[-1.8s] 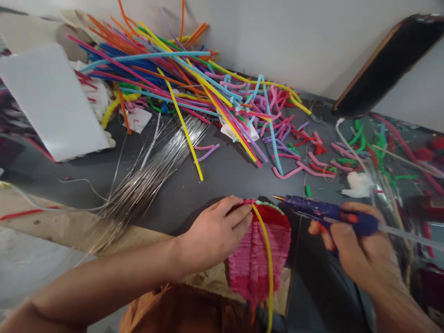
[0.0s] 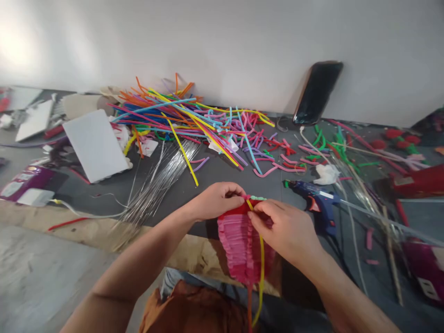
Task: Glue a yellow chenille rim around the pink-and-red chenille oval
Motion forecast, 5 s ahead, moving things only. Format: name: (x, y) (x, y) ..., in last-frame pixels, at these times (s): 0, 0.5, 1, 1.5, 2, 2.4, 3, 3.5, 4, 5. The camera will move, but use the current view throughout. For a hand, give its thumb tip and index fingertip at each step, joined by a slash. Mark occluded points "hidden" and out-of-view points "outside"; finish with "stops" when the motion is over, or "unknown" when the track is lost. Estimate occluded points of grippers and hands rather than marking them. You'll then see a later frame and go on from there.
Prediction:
pink-and-red chenille oval with stem: (246, 240) (250, 236) (253, 238) (253, 238) (253, 240) (252, 241) (252, 238) (254, 237) (258, 241) (266, 260)
yellow chenille rim stem: (262, 259) (285, 254) (301, 255) (307, 263) (314, 284) (311, 290) (307, 283) (298, 262) (315, 256) (360, 281)
left hand: (245, 199)/(246, 203) (248, 200)/(248, 202) (249, 203)/(249, 204) (251, 200)/(250, 203) (252, 201)/(252, 202) (252, 203)/(253, 197) (253, 203)/(257, 202) (254, 203)/(259, 201) (255, 207)/(263, 205) (267, 220)/(265, 219)
right hand: (252, 211)/(257, 215) (261, 204)/(258, 204) (262, 200)/(260, 203) (271, 202)/(265, 199) (264, 208)/(261, 206) (261, 211)/(258, 208) (260, 208)/(257, 204) (265, 200)/(261, 198) (266, 197)/(260, 201) (263, 212)/(271, 221)

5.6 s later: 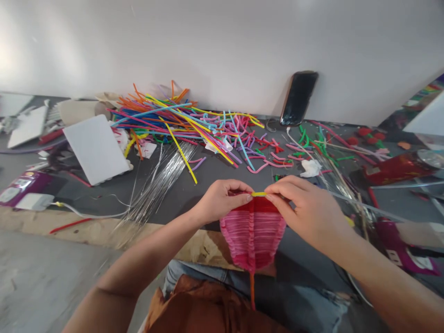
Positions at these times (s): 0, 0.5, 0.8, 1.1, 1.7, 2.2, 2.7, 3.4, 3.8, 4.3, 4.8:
pink-and-red chenille oval with stem: (252, 231) (251, 233) (251, 232) (251, 235) (250, 237) (249, 236) (249, 238) (253, 243) (255, 237) stops
yellow chenille rim stem: (259, 194) (259, 196) (260, 196) (260, 197) (262, 199) (257, 199) (259, 201) (259, 210) (263, 207) stops
left hand: (254, 197)/(254, 196) (252, 196)/(252, 197) (252, 198)/(251, 199) (251, 197)/(249, 201) (250, 199)/(246, 202) (250, 192)/(251, 199) (251, 199)/(252, 200) (248, 212)/(258, 197) (249, 208)/(266, 208) (248, 209)/(261, 213) (245, 209)/(257, 213)
right hand: (271, 193)/(265, 195) (271, 198)/(270, 200) (267, 198)/(270, 202) (269, 201)/(267, 200) (271, 202)/(264, 199) (270, 206)/(262, 202) (270, 208)/(262, 205) (275, 206)/(271, 208) (279, 206)/(273, 211) (280, 217)/(274, 210) (280, 219)/(272, 213)

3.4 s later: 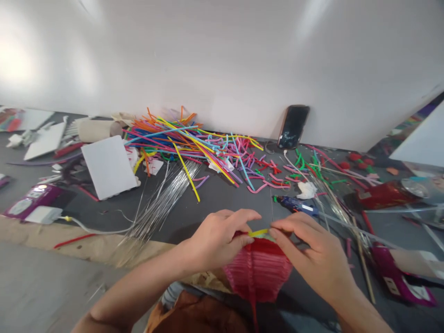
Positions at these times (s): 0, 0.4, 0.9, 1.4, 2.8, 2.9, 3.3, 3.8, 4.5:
pink-and-red chenille oval with stem: (255, 266) (257, 261) (257, 259) (254, 260) (244, 258) (243, 258) (237, 259) (234, 251) (231, 244)
yellow chenille rim stem: (261, 233) (264, 230) (269, 233) (266, 233) (257, 232) (255, 231) (249, 229) (252, 232) (253, 226)
left hand: (250, 235)/(259, 220) (251, 231)/(267, 231) (250, 232)/(263, 236) (248, 231)/(258, 236) (241, 226)/(245, 231) (240, 224)/(244, 229) (242, 229)/(246, 225) (241, 219)/(245, 225) (245, 210)/(244, 214)
right hand: (275, 230)/(272, 232) (279, 231)/(274, 234) (280, 242)/(274, 234) (280, 243)/(273, 237) (264, 243)/(259, 239) (262, 243)/(257, 238) (256, 243)/(250, 234) (257, 247)/(248, 233) (256, 243)/(243, 240)

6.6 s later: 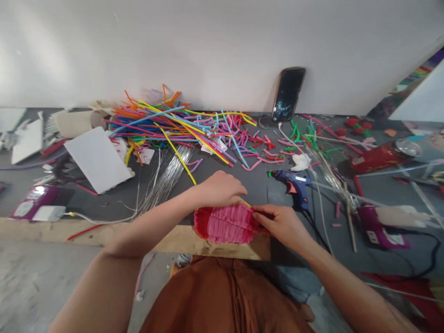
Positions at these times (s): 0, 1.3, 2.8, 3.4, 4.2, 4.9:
pink-and-red chenille oval with stem: (225, 224) (226, 223) (233, 205) (231, 201) (229, 199) (229, 199)
yellow chenille rim stem: (246, 203) (252, 203) (238, 175) (252, 196) (252, 197) (250, 193)
left hand: (241, 200)/(243, 198) (240, 198)/(242, 201) (252, 209)/(250, 212) (239, 223)/(242, 219) (238, 245)/(245, 230) (237, 247)/(247, 232)
right hand: (255, 214)/(246, 210) (262, 213)/(253, 209) (249, 227)/(248, 227) (247, 227)/(247, 225) (260, 204)/(254, 195) (254, 208)/(248, 195)

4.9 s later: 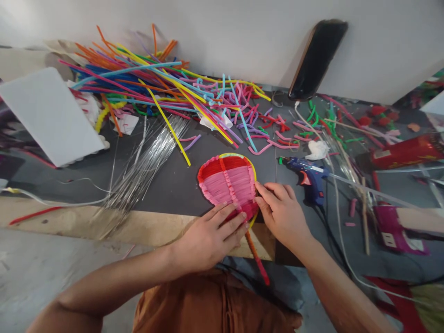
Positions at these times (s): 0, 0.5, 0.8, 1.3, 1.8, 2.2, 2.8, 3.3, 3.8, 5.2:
yellow chenille rim stem: (255, 180) (257, 183) (257, 183) (257, 185) (257, 183) (257, 182) (256, 182) (259, 188) (259, 187) (255, 191)
left hand: (234, 244)/(248, 226) (241, 230)/(248, 226) (242, 230)/(247, 228) (240, 228)/(244, 225) (240, 226)/(241, 227) (239, 226)/(244, 224) (242, 218)/(241, 217) (242, 218)/(242, 215) (243, 218)/(242, 214) (228, 222)/(233, 221)
right hand: (259, 199)/(253, 183) (264, 205)/(253, 190) (263, 205)/(254, 190) (257, 213)/(253, 190) (253, 215)/(256, 190) (252, 214)/(255, 189) (253, 214)/(255, 189) (274, 231)/(261, 221) (251, 239)/(243, 224) (238, 223)/(232, 231)

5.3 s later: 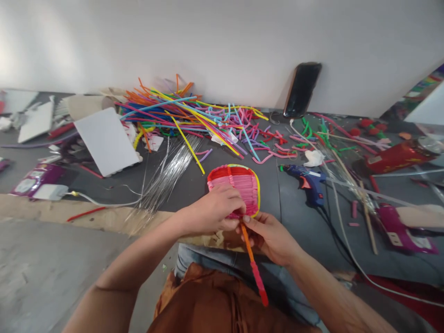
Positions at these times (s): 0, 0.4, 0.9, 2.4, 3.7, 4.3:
pink-and-red chenille oval with stem: (235, 191) (239, 190) (271, 170) (260, 143) (262, 143) (265, 141)
yellow chenille rim stem: (259, 191) (263, 188) (309, 169) (287, 142) (292, 138) (297, 138)
left hand: (236, 217)/(242, 217) (241, 217)/(244, 209) (254, 205)/(225, 171) (259, 173)/(252, 177) (253, 167)/(252, 175) (255, 168)/(254, 175)
right hand: (242, 216)/(239, 225) (241, 216)/(241, 222) (257, 208)/(255, 209) (254, 176)/(250, 180) (255, 178)/(253, 177) (255, 177)/(252, 181)

